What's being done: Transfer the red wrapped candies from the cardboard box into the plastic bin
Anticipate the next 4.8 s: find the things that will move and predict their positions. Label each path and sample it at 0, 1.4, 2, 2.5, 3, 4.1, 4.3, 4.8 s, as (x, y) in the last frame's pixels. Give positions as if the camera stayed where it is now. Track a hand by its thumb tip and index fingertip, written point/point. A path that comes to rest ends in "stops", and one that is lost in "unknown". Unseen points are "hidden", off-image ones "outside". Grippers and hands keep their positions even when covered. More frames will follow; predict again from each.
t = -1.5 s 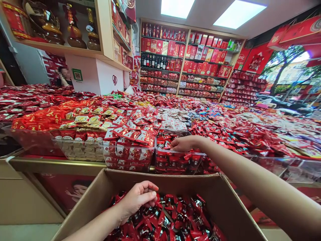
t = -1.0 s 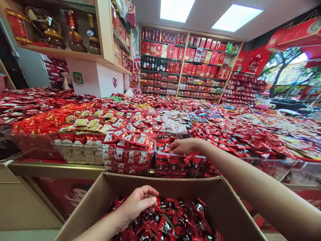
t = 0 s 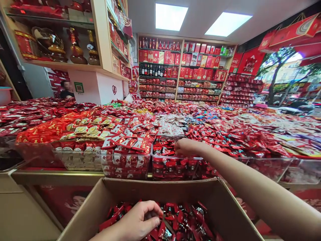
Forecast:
red and black wrapped candy: (174, 148) (176, 152) (170, 150) (165, 151) (165, 151) hidden hidden hidden
left hand: (160, 220)/(163, 218) (159, 222)/(162, 221) (159, 222)/(162, 221) (157, 221)/(160, 220) (157, 223)/(159, 222) outside/(156, 238) (152, 232)/(158, 219) (153, 232)/(158, 220)
right hand: (177, 154)/(177, 155) (181, 158)/(180, 158) (173, 154)/(173, 154) (170, 156)/(170, 158) (167, 160)/(169, 159) outside outside outside

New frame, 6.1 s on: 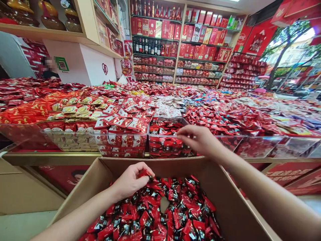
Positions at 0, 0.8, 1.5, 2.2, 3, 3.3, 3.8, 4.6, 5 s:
red and black wrapped candy: (147, 175) (169, 136) hidden hidden hidden hidden hidden hidden hidden
left hand: (148, 178)/(152, 177) (171, 140)/(169, 137) (170, 144)/(168, 141) (172, 142)/(171, 140) (171, 137)/(172, 138) (169, 133)/(171, 134) (184, 136)/(172, 140) (187, 141)/(173, 144) (183, 136)/(172, 139)
right hand: (178, 140)/(175, 139) (183, 139)/(179, 136) (183, 135)/(179, 136) (184, 138)/(176, 138) stops

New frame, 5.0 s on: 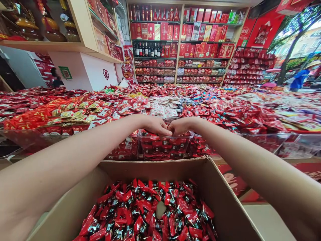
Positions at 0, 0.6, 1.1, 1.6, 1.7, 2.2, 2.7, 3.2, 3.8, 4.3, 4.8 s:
left hand: (172, 137)/(163, 140) (172, 131)/(159, 140) (172, 131)/(158, 138) (169, 131)/(156, 137) (168, 131)/(155, 137) (167, 133)/(157, 138) (167, 133)/(157, 138) (165, 132)/(160, 136) (147, 130)/(151, 136) (142, 160)/(144, 165) (146, 170)/(145, 172)
right hand: (176, 139)/(171, 140) (177, 137)/(171, 139) (181, 136)/(176, 139) (171, 141)/(169, 140) (170, 143)/(169, 142) (167, 146)/(169, 144) (165, 140)/(170, 142) (160, 138)/(171, 140) (155, 142)/(158, 142) (146, 177)/(148, 172) (146, 186)/(147, 179)

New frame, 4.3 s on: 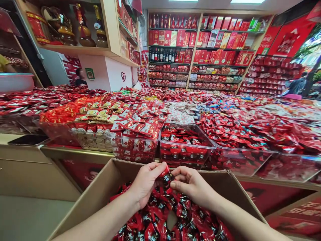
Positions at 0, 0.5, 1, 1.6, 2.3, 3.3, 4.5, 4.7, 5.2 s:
red and black wrapped candy: (165, 175) (162, 177) (164, 175) (168, 182) (178, 136) (175, 135) hidden hidden hidden
left hand: (166, 164)/(167, 169) (169, 175)/(167, 176) (171, 184)/(164, 165) (172, 190)/(170, 165) (171, 188)/(173, 177) (172, 195)/(175, 188) outside/(166, 229) outside/(168, 224) (167, 207)/(169, 192)
right hand: (171, 183)/(170, 177) (169, 192)/(169, 184) (168, 187)/(167, 173) (174, 175)/(171, 175) (180, 137)/(178, 137) (176, 137)/(175, 138) (183, 227)/(172, 204) (187, 230)/(172, 203) (167, 191)/(169, 194)

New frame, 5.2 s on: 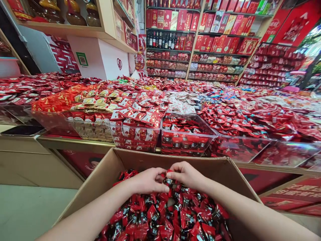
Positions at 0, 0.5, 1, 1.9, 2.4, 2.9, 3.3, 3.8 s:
red and black wrapped candy: (169, 177) (177, 169) (181, 124) (180, 116) (177, 112) (178, 112) (176, 111) (179, 117)
left hand: (169, 192)/(170, 179) (173, 182)/(178, 168) (172, 187)/(175, 180) (181, 121)/(183, 101) (181, 120)/(189, 106) (179, 119)/(189, 104) (177, 119)/(185, 104) (181, 124)/(189, 111)
right hand: (168, 177)/(170, 180) (175, 171)/(175, 171) (184, 121)/(180, 121) (183, 115)/(181, 116) (190, 129)/(188, 126) (189, 139)/(192, 141) (189, 139)/(188, 139) (192, 140)/(189, 135)

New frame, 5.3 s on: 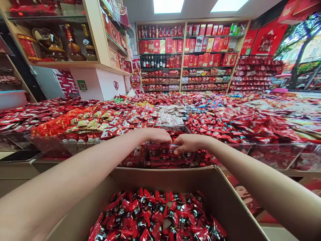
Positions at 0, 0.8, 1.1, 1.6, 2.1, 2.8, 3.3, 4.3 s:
left hand: (169, 142)/(169, 147) (166, 151)/(172, 140) (163, 153)/(173, 138) (162, 155)/(172, 140) (158, 194)/(169, 191) (147, 219)/(154, 217) (131, 229)/(138, 224) (143, 182)/(146, 184)
right hand: (177, 154)/(178, 153) (179, 157)/(176, 152) (177, 156)/(175, 151) (177, 156)/(175, 151) (175, 144)/(172, 146) (178, 151)/(179, 152) (162, 238)/(159, 224) (154, 181)/(155, 184)

